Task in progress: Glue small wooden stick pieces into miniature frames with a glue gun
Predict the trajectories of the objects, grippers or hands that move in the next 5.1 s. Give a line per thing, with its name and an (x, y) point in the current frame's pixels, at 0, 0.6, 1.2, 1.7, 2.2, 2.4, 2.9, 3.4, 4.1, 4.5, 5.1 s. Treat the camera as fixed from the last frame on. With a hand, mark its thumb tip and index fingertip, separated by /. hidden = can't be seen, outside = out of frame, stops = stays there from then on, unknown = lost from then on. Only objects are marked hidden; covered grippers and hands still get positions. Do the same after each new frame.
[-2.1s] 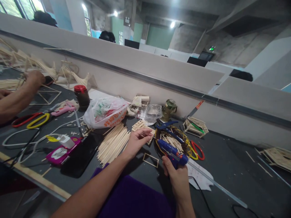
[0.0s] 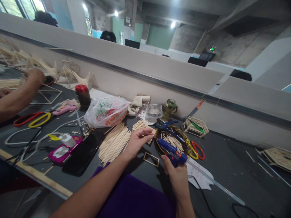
blue hot glue gun: (174, 153) (185, 156) (202, 175) (203, 179) stops
small wooden stick assembly: (152, 134) (152, 134) (154, 137) (155, 136) (154, 136) (155, 137) (156, 137) (156, 139) stops
short wooden stick piece: hidden hidden hidden hidden hidden (169, 146) (164, 140) (159, 140) stops
left hand: (154, 137)/(153, 131) (153, 136)/(153, 132) (155, 138)/(154, 135) (156, 139)/(155, 136) (155, 138)/(154, 136) (156, 139)/(155, 137) (157, 140)/(156, 137) stops
right hand: (163, 156)/(165, 159) (174, 158)/(173, 161) (202, 177)/(203, 190) (175, 146)/(176, 151) (172, 147)/(172, 152) (170, 146)/(171, 151) (167, 139)/(166, 140) (162, 139)/(161, 138) (159, 140)/(157, 139) stops

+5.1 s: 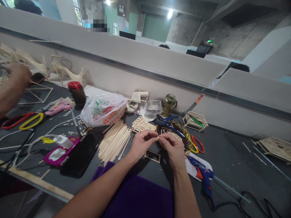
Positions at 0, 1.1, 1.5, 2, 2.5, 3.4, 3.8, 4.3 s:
blue hot glue gun: (204, 172) (204, 172) (204, 172) (204, 172) (204, 172) (203, 170) (208, 169) (214, 169)
left hand: (158, 139)/(158, 136) (158, 138)/(159, 138) (154, 134)/(154, 134) (152, 133)/(152, 132) (154, 135)/(156, 135) (151, 134)/(152, 133) (151, 133)/(151, 133) (153, 135)/(153, 135)
right hand: (161, 138)/(159, 138) (161, 138)/(159, 138) (171, 135)/(167, 136) (165, 136)/(167, 128) (168, 135)/(164, 136) (207, 176)/(206, 185) (208, 176)/(209, 179) (198, 169)/(196, 170)

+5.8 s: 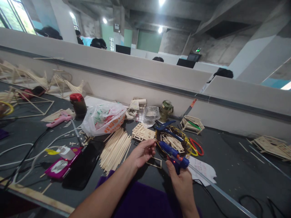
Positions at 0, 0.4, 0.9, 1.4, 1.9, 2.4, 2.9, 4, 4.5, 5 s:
blue hot glue gun: (176, 157) (175, 157) (175, 158) (208, 165) (209, 174) (213, 176) stops
short wooden stick piece: hidden hidden hidden hidden hidden hidden hidden (172, 142) (160, 142) (159, 142)
right hand: (168, 161)/(168, 156) (168, 162)/(168, 158) (168, 162)/(167, 159) (197, 167)/(197, 169) (207, 177)/(210, 189) (179, 148)/(175, 148) (180, 147)/(177, 149) (172, 143)/(172, 145) (162, 142)/(161, 142) (160, 143)/(161, 143)

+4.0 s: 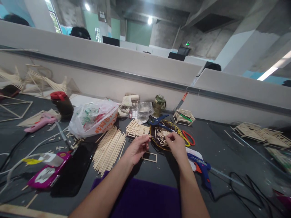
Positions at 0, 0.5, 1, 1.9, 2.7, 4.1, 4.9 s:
short wooden stick piece: (165, 137) (155, 138) (154, 138) (153, 138) (154, 138) (154, 138) hidden
right hand: (166, 138)/(166, 140) (156, 138)/(156, 138) (154, 139)/(155, 139) (155, 139)/(154, 139) (155, 139)/(154, 139) (155, 139)/(154, 140) (186, 145)/(184, 145)

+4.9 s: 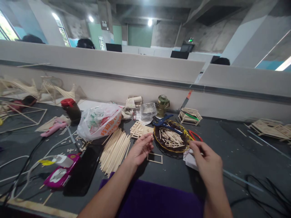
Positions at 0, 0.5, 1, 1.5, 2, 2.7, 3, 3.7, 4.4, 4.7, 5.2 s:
blue hot glue gun: (210, 167) (210, 167) (216, 166) (195, 156) (182, 154) stops
small wooden stick assembly: (152, 136) (152, 136) (152, 136) (156, 139) stops
left hand: (152, 138)/(151, 134) (152, 138)/(151, 135) (152, 138)/(151, 134) (156, 142)/(156, 138) (156, 142)/(156, 140) (156, 142)/(156, 139) stops
right hand: (191, 145)/(190, 145) (212, 171)/(215, 181) (214, 170)/(220, 180) (186, 163)/(186, 159) (177, 162)/(178, 153) (177, 162)/(179, 154) (177, 162)/(179, 153) (177, 162)/(179, 153) stops

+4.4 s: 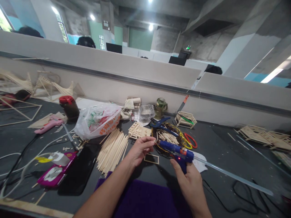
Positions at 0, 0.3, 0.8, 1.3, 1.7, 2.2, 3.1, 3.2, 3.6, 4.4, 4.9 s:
blue hot glue gun: (179, 153) (180, 154) (179, 154) (179, 155) (188, 158) (208, 163) (206, 167) stops
short wooden stick piece: hidden hidden hidden hidden hidden hidden hidden hidden (170, 142) (160, 144) (160, 145)
left hand: (155, 143)/(155, 140) (154, 142)/(154, 140) (154, 141)/(154, 139) (154, 141)/(154, 139) (156, 143)/(155, 141) (158, 143)/(157, 142) (156, 142)/(156, 141) (157, 143)/(156, 141) (157, 143)/(156, 141) (159, 145)/(159, 144) (158, 145)/(158, 144)
right hand: (173, 161)/(175, 154) (173, 162)/(175, 155) (173, 162)/(175, 156) (173, 163)/(175, 155) (181, 165)/(183, 159) (205, 165)/(207, 176) (173, 142)/(171, 145) (172, 142)/(171, 144) (171, 142)/(172, 144) (162, 146)/(160, 146) (162, 146)/(161, 147)

